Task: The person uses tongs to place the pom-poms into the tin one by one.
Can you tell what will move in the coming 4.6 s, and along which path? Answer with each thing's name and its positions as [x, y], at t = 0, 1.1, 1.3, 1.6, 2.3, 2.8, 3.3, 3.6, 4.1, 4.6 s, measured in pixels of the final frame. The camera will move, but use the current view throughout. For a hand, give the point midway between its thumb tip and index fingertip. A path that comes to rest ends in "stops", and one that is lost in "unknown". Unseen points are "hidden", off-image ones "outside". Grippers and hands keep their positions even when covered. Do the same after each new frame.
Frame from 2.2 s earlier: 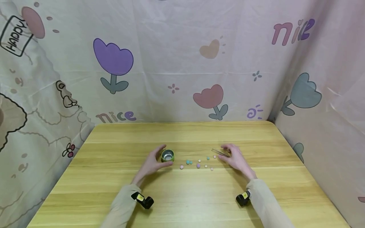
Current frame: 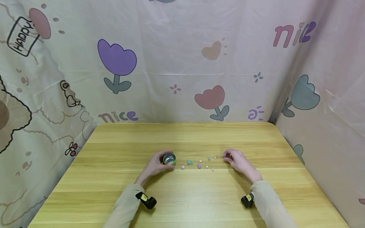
small metal tongs: [223, 157] [201, 152] [195, 153] [184, 153] stops
small pale pink pom-pom: [216, 157] [194, 153] [188, 153] [177, 155] [173, 156] hidden hidden hidden hidden hidden
right hand: [221, 160] [200, 155] [192, 155] [182, 157] [177, 157] stops

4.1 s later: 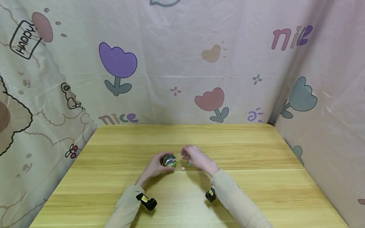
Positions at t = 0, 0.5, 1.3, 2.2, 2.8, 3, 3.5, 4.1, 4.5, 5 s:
small metal tongs: [181, 156] [182, 156] [199, 154] [216, 159] [217, 160] [217, 159] [216, 159] [207, 158] [199, 157] [189, 158]
small mint green pom-pom: hidden hidden hidden [209, 161] [209, 161] [209, 161] [210, 160] [200, 158] [192, 158] [182, 159]
right hand: [178, 158] [179, 157] [196, 157] [213, 161] [214, 163] [213, 163] [213, 162] [204, 160] [196, 160] [184, 161]

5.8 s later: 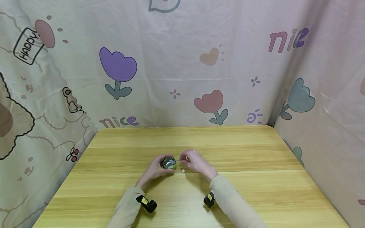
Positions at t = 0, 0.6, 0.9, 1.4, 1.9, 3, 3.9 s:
small metal tongs: [180, 161] [179, 161] [179, 161] [184, 160] [196, 160] [218, 166] [220, 170]
right hand: [176, 164] [176, 164] [176, 164] [180, 163] [193, 163] [215, 170] [218, 174]

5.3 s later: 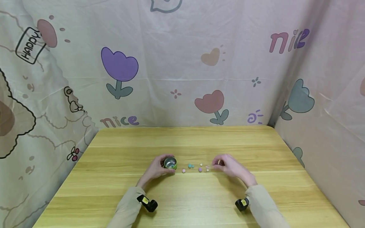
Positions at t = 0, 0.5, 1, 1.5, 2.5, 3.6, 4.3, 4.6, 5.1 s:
small metal tongs: [214, 165] [202, 161] [192, 160] [183, 160] [180, 161] [195, 160] [210, 162] [214, 165] [215, 168]
small lilac pom-pom: [207, 167] [196, 162] [185, 160] [176, 161] hidden hidden hidden hidden hidden
right hand: [211, 168] [199, 164] [188, 163] [180, 163] [176, 163] [191, 163] [207, 165] [211, 168] [212, 171]

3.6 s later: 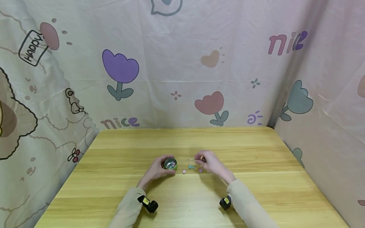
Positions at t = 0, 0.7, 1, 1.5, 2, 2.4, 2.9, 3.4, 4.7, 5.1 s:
small metal tongs: [196, 160] [210, 163] [214, 166] [215, 168] [215, 169] [215, 169] [211, 166] [202, 163] [182, 161] [181, 162]
small cream pom-pom: [208, 171] [208, 171] [208, 171] [208, 171] [208, 171] [208, 171] [204, 168] [195, 164] [175, 162] hidden
right hand: [192, 163] [207, 166] [211, 169] [212, 171] [212, 172] [212, 172] [209, 169] [199, 166] [179, 164] [178, 165]

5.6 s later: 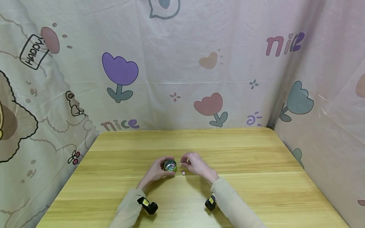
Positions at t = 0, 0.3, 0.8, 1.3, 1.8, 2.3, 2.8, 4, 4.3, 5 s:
small metal tongs: [181, 163] [183, 163] [189, 163] [197, 163] [205, 164] [208, 166] [208, 166] [204, 164] [199, 163] [190, 164]
small white pom-pom: [201, 167] [201, 167] [201, 167] [201, 167] [201, 167] [201, 167] [201, 167] [197, 165] [193, 164] [183, 164]
right hand: [177, 166] [179, 166] [185, 166] [194, 166] [202, 167] [205, 169] [205, 169] [201, 167] [196, 166] [187, 167]

